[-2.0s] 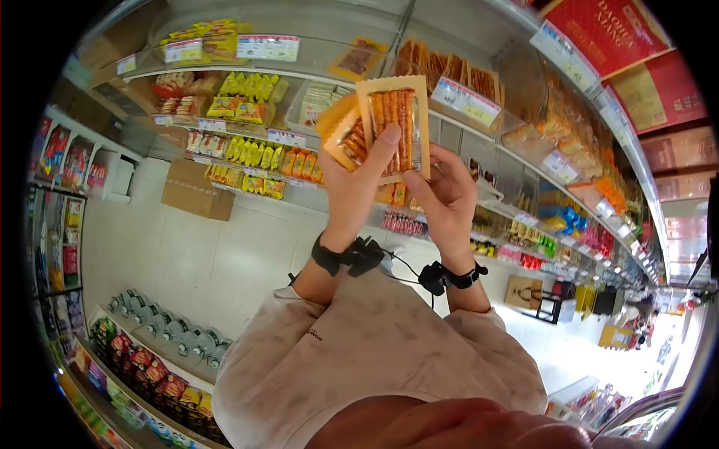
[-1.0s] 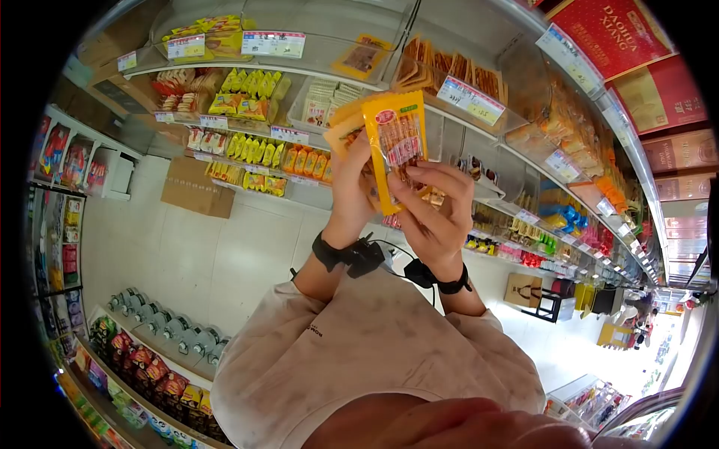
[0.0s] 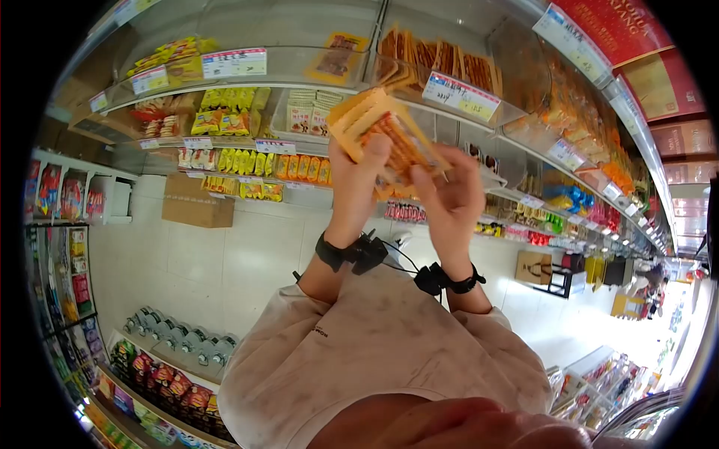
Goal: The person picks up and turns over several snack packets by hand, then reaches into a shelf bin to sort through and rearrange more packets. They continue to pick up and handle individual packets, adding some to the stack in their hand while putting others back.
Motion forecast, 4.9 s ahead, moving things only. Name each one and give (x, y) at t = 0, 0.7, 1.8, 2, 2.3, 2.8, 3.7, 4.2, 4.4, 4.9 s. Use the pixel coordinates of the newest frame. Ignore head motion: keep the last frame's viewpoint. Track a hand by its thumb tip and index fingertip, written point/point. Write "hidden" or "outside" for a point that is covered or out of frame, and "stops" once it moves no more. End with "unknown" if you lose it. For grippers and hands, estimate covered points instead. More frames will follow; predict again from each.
stack of orange snack packets: (362, 129) (328, 139) (307, 145) (325, 141) (367, 141) (348, 170) (348, 161) (368, 173) (394, 156) (399, 132)
yellow-edged snack stick packet: (390, 144) (346, 145) (318, 151) (330, 159) (384, 158) (359, 200) hidden hidden hidden hidden
yellow-edged snack stick packet: hidden hidden (369, 118) (374, 151) (436, 131) (389, 169) (364, 165) (372, 185) hidden hidden
left hand: (371, 127)/(364, 105) (351, 120)/(316, 93) (344, 141)/(308, 103) (375, 142)/(338, 97) (401, 142)/(367, 102) (343, 167)/(364, 138) (378, 156)/(369, 121) (373, 194)/(367, 153) (401, 171)/(396, 139) (422, 126)/(415, 101)
right hand: (413, 179)/(434, 150) (445, 55)/(451, 40) (403, 150)/(413, 110) (400, 180)/(406, 146) (449, 184)/(455, 173) (393, 217)/(384, 201) (385, 188)/(363, 165) (386, 198)/(394, 170) (412, 181)/(424, 163) (399, 174)/(408, 159)

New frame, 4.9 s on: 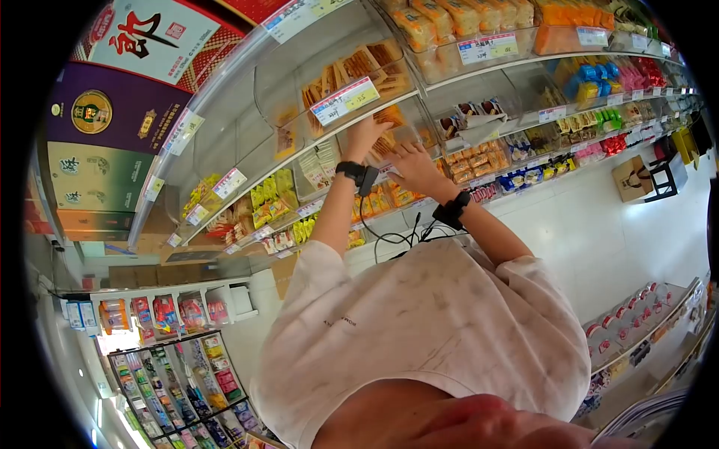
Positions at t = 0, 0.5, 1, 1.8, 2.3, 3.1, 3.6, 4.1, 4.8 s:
small pile of orange snack packets: (390, 119) (390, 119) (390, 119) (390, 119) (390, 119) (397, 123) (398, 129) (400, 129) (402, 122)
left hand: (391, 126)/(376, 111) (398, 125)/(387, 102) (392, 117)/(378, 107) (380, 145)/(376, 134) (370, 141)/(365, 115) (361, 135)/(361, 117) (370, 134)/(366, 124) (380, 133)/(369, 120) (376, 134)/(363, 120)
right hand: (393, 175)/(390, 160) (395, 175)/(391, 160) (397, 172)/(392, 158) (397, 170)/(392, 159) (387, 157)/(386, 146) (392, 111)/(387, 104) (378, 140)/(373, 124) (372, 126)/(365, 118) (391, 113)/(378, 109)

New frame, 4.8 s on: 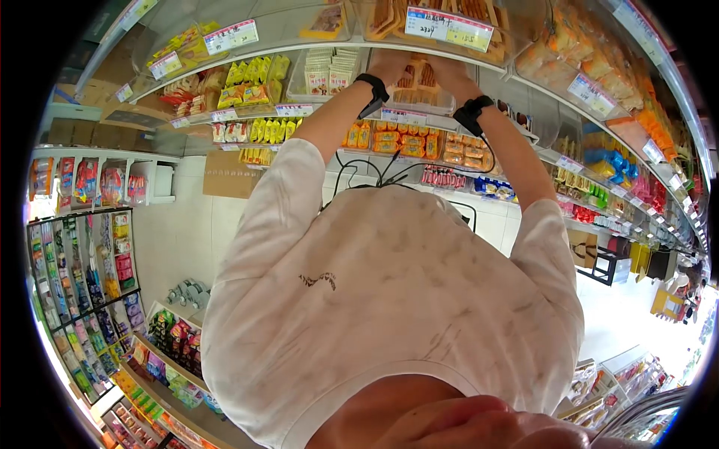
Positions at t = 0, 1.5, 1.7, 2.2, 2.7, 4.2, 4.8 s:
left hand: (408, 74)/(403, 54) (410, 93)/(417, 68) (410, 96)/(415, 72) (409, 99)/(418, 71) (409, 100)/(414, 74) (404, 72)/(413, 49) (405, 74)/(415, 53)
right hand: (438, 66)/(427, 54) (432, 90)/(430, 69) (435, 95)/(427, 72) (436, 91)/(430, 73) (434, 93)/(429, 76) (435, 80)/(435, 50) (427, 79)/(421, 54)

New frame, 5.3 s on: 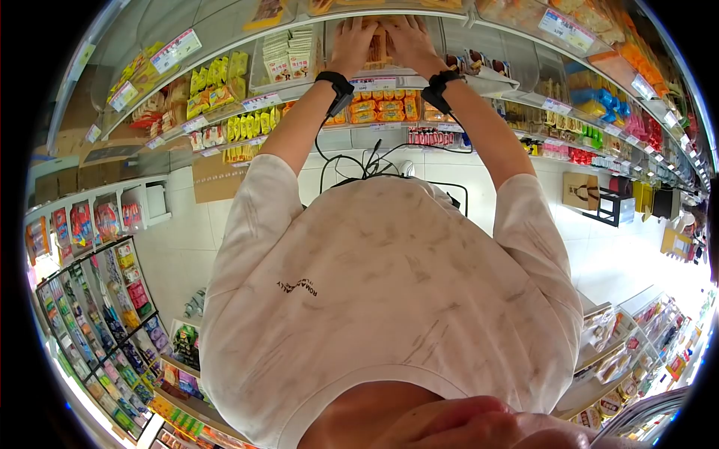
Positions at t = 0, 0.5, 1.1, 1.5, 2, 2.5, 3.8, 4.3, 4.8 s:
small pile of orange snack packets: (392, 46) (392, 46) (394, 48) (393, 48) (393, 49) (394, 49) (393, 48) (392, 38) (401, 33)
right hand: (390, 40)/(382, 19) (389, 37)/(386, 23) (399, 41)/(392, 25) (402, 43)/(394, 23) (397, 44)/(398, 22) (400, 42)/(393, 24) (397, 42)/(385, 18) (394, 41)/(388, 20) (414, 20)/(417, 13)

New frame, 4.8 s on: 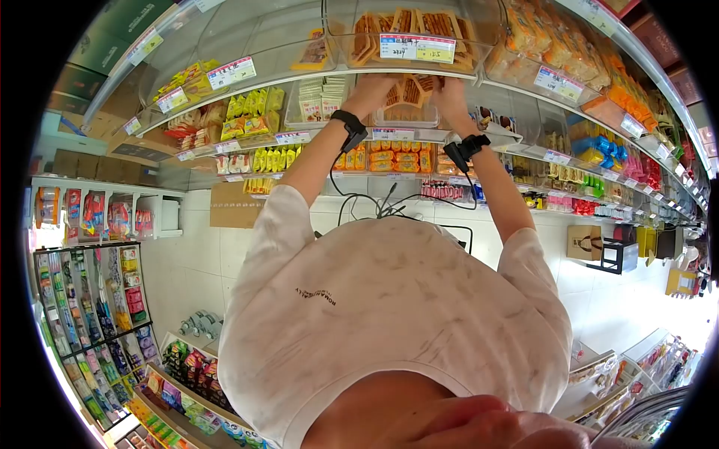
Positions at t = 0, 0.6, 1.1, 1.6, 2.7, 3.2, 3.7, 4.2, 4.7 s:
left hand: (384, 88)/(400, 79) (393, 94)/(403, 90) (391, 89)/(400, 80) (392, 89)/(404, 82) (390, 88)/(396, 76) (386, 87)/(391, 78) (394, 94)/(393, 79) (379, 173)/(389, 153) (186, 346)/(179, 298)
right hand: (433, 78)/(436, 71) (424, 89)/(410, 72) (424, 85)/(418, 75) (421, 84)/(422, 76) (418, 95)/(406, 77) (418, 82)/(411, 71) (420, 91)/(416, 77) (429, 119)/(419, 102) (437, 4)/outside

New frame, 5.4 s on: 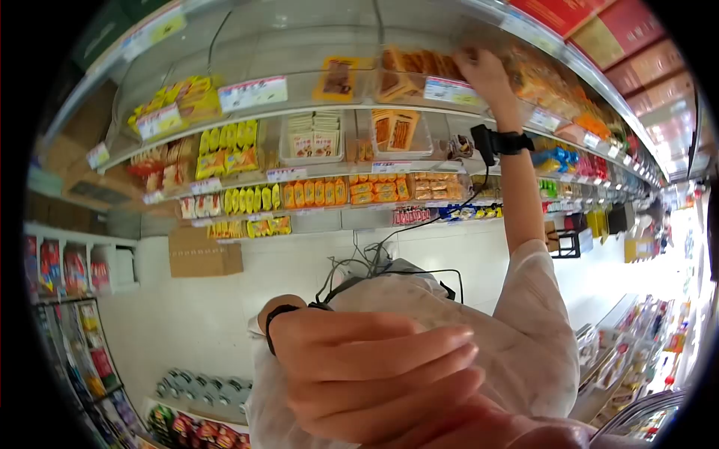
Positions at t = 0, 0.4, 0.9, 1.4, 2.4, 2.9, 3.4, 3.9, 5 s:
yellow-edged snack stick packet: (463, 65) (460, 53) (475, 98) (509, 115) (442, 122) (384, 137) (355, 152) (352, 157) (373, 119)
yellow-edged snack stick packet: hidden hidden hidden hidden (471, 71) (471, 71) (467, 68) (468, 55) (411, 121)
left hand: (464, 387)/(466, 369) (451, 117)/(449, 97) (473, 72)/(477, 63) (510, 95)/(507, 91) (448, 117)/(432, 95) (390, 118)/(397, 109) (362, 132)/(380, 122) (364, 139)/(378, 139) (390, 106)/(402, 91)
right hand: (454, 54)/(464, 47) (460, 52)/(470, 36) (483, 137)/(495, 108) (517, 153)/(529, 134) (464, 116)/(461, 92) (467, 55)/(469, 41) (459, 71)/(460, 56) (489, 58)/(485, 46) (418, 167)/(417, 139)

